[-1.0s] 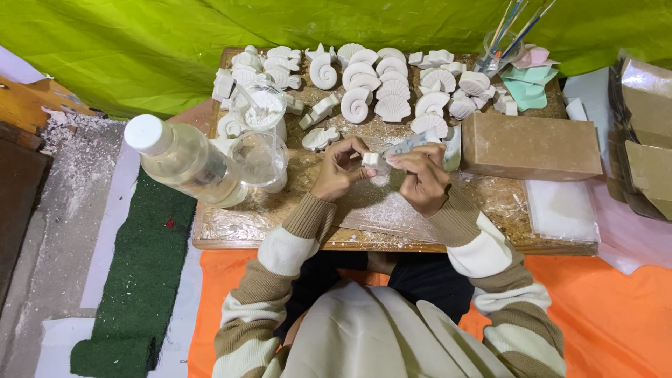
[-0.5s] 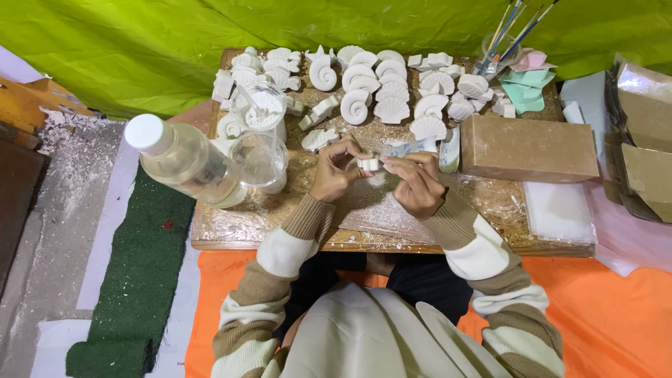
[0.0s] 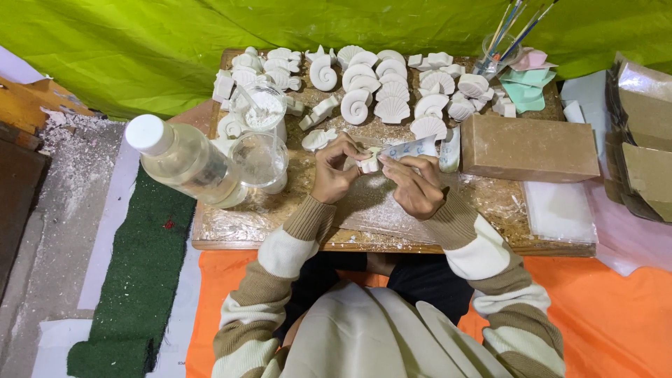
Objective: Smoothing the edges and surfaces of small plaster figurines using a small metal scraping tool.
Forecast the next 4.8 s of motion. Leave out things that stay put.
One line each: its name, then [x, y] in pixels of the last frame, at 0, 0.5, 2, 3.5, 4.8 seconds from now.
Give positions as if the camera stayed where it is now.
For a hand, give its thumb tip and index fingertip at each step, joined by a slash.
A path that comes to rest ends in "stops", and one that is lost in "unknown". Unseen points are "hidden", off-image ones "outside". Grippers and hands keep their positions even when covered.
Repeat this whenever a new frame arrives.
pale blue sandpaper piece: [410, 149] [412, 149] [400, 145] [388, 171] [390, 167]
right hand: [397, 165]/[384, 171] [398, 170]/[384, 169] [399, 157]/[402, 147] [387, 184]/[381, 185] [390, 172]/[384, 178]

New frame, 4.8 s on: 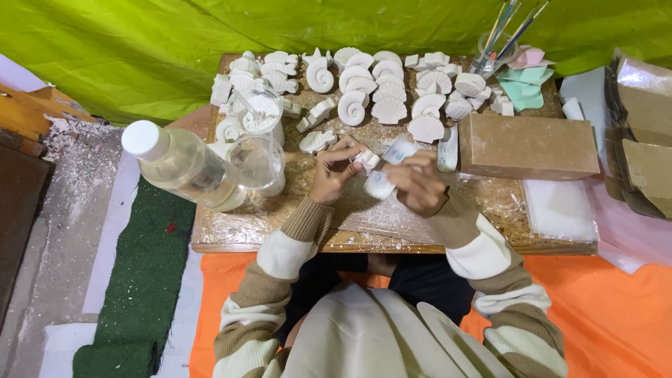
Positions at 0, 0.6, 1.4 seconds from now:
right hand: [388, 172]/[383, 179] [383, 188]/[378, 189] [394, 172]/[384, 181]

